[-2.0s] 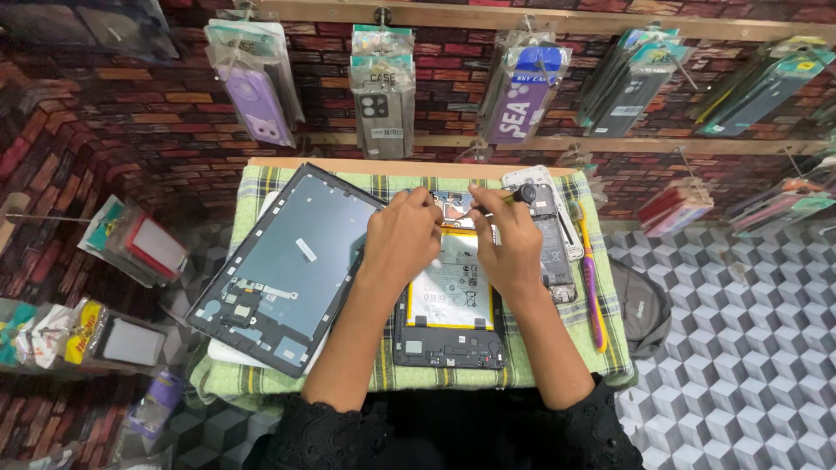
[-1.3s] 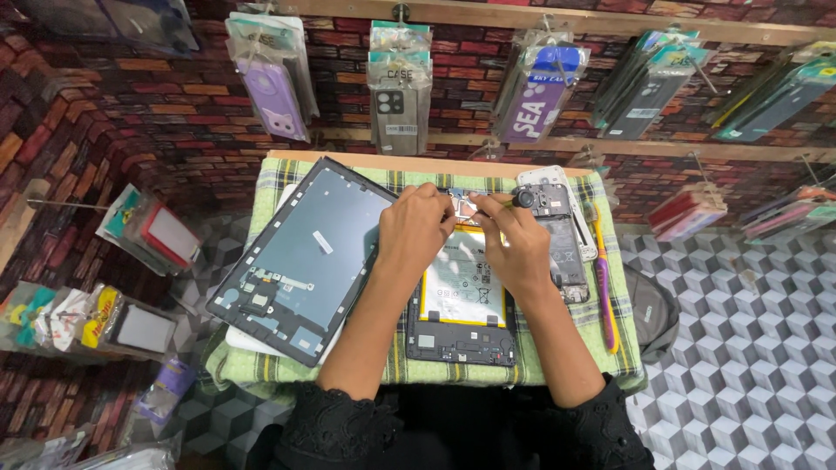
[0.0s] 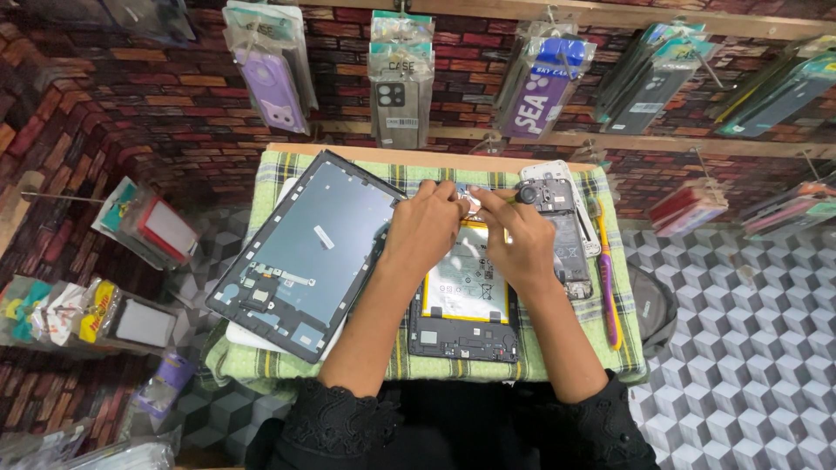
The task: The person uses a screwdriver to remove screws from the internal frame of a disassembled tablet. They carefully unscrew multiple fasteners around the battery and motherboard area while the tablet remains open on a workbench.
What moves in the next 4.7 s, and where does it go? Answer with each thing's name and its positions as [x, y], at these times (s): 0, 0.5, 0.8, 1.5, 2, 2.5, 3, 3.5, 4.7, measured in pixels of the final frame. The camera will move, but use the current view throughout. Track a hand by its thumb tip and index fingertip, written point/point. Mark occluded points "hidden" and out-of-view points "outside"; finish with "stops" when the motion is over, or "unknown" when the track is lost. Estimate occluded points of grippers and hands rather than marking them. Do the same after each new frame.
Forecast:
green precision screwdriver with black cap: [509, 200] [516, 201] [540, 203] [514, 199] [495, 209] [506, 209] [496, 211] stops
left hand: [452, 216]/[462, 210] [450, 220]/[466, 210] [455, 219]/[461, 214] [436, 201]/[445, 198] [445, 210]/[456, 211] [454, 217]/[458, 214] [447, 215]/[457, 224] [449, 215]/[457, 225] [451, 216]/[460, 217]
right hand: [483, 208]/[475, 190] [491, 207]/[485, 186] [513, 201]/[516, 184] [504, 217]/[482, 199] [493, 228]/[473, 222] [502, 229]/[483, 218] [494, 230]/[475, 215] stops

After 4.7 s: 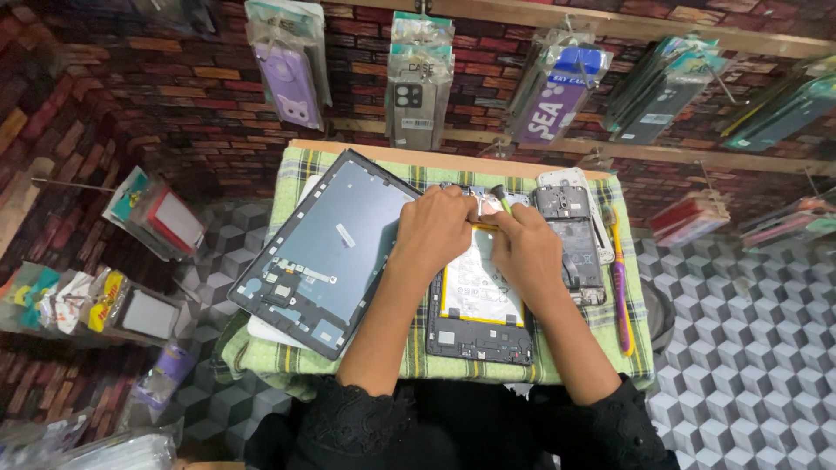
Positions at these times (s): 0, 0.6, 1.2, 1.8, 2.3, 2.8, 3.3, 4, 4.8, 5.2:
green precision screwdriver with black cap: [508, 210] [502, 214] [512, 215] [494, 216] [483, 225] [481, 228] [507, 215] [540, 204] [519, 221] [487, 214]
left hand: [460, 218]/[468, 219] [461, 220]/[467, 211] [456, 218]/[463, 213] [447, 209]/[461, 208] [437, 208]/[448, 197] [450, 210]/[438, 202] [447, 207]/[436, 204] [446, 208]/[437, 206] [434, 206]/[425, 206] [444, 187]/[432, 185]
right hand: [501, 230]/[487, 218] [499, 233]/[478, 215] [504, 232]/[486, 206] [492, 234]/[472, 214] [483, 241]/[459, 223] [483, 246]/[456, 226] [502, 230]/[478, 201] [530, 220]/[512, 184] [511, 232]/[484, 202] [464, 230]/[468, 217]

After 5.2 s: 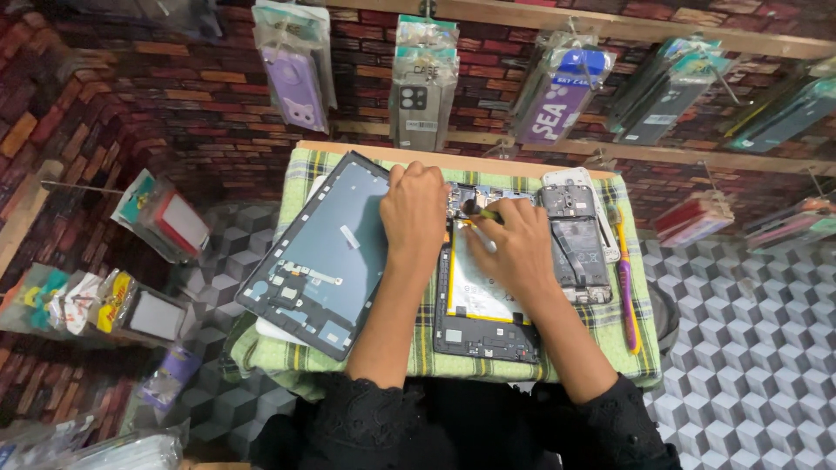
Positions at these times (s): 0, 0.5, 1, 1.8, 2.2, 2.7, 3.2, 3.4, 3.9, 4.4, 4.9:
green precision screwdriver with black cap: [491, 215] [502, 212] [500, 221] [492, 224] [484, 218] [486, 220] [484, 226] [484, 225] [484, 224] [514, 214] [551, 204]
left hand: [448, 189]/[436, 187] [467, 182]/[455, 183] [470, 192]/[466, 194] [455, 206]/[453, 204] [455, 201]/[446, 199] [455, 208]/[449, 206] [458, 207]/[444, 203] [459, 206]/[446, 203] [455, 207]/[445, 204] [448, 210]/[437, 208] [446, 211]/[429, 208]
right hand: [468, 231]/[472, 218] [486, 230]/[480, 214] [485, 236]/[484, 225] [480, 238]/[484, 233] [478, 235]/[472, 226] [481, 236]/[478, 228] [478, 239]/[480, 237] [476, 239]/[477, 236] [477, 239]/[475, 235] [492, 223]/[484, 203] [526, 208]/[521, 176]

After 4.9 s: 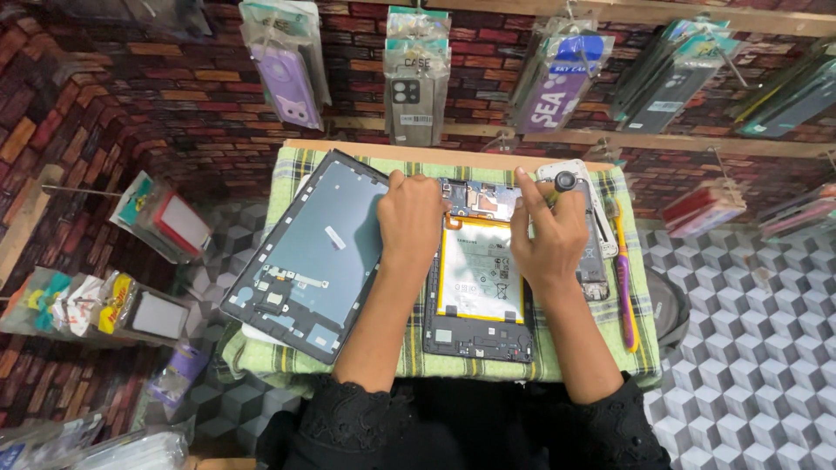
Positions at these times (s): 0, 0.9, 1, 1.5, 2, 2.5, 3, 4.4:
green precision screwdriver with black cap: [550, 197] [479, 205] [485, 204] [487, 206] [479, 209] [493, 203] [488, 209] [483, 206]
left hand: [445, 206]/[428, 204] [435, 197]/[438, 192] [441, 184]/[438, 184] [454, 179]/[445, 179] [441, 173]/[432, 178] [448, 172]/[439, 175] stops
right hand: [525, 202]/[519, 169] [487, 228]/[458, 206] [489, 225]/[461, 206] [499, 226]/[471, 209] [488, 228]/[472, 219] [502, 225]/[473, 206] [501, 229]/[480, 217] [501, 226]/[470, 211]

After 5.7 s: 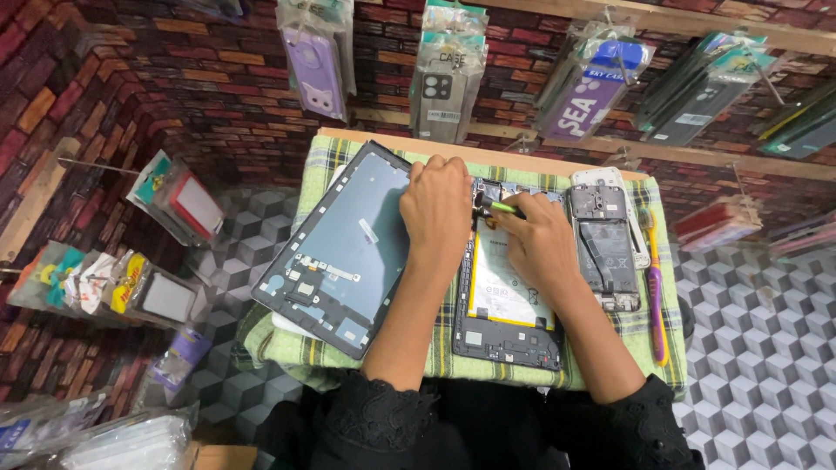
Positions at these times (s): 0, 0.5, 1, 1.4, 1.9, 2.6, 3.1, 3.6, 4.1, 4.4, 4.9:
green precision screwdriver with black cap: [504, 208] [587, 186] [553, 192] [550, 192] stops
left hand: [470, 178]/[458, 180] [473, 201]/[467, 197] [461, 198]/[455, 199] [460, 205]/[452, 202] [441, 211]/[451, 208] [449, 202]/[459, 199] [479, 211]/[487, 207] [481, 232]/[487, 223] [478, 236]/[486, 231] [483, 230]/[485, 213] [461, 206]/[464, 200]
right hand: [513, 229]/[492, 214] [575, 191]/[582, 150] [547, 192]/[618, 158] [544, 192]/[592, 157] [528, 199]/[570, 178] [529, 196]/[569, 175] [532, 195]/[562, 173] [537, 194]/[565, 171] [536, 194]/[567, 171] [536, 194]/[566, 170] [531, 194]/[558, 171]

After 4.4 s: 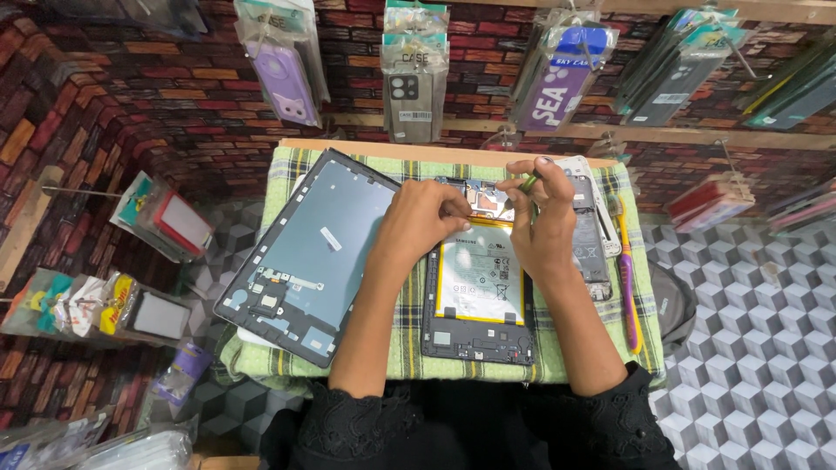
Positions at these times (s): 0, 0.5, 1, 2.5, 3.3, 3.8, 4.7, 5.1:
left hand: [465, 226]/[467, 210] [443, 204]/[446, 198] [440, 193]/[443, 190] [440, 212]/[435, 212] [454, 216]/[472, 209] [458, 213]/[467, 204] [455, 216]/[473, 199] [447, 199]/[442, 196]
right hand: [515, 187]/[538, 161] [510, 187]/[530, 162] [505, 189]/[525, 164] [501, 188]/[529, 166] [503, 187]/[533, 163] [501, 189]/[528, 166] [517, 186]/[556, 171] [504, 192]/[542, 174]

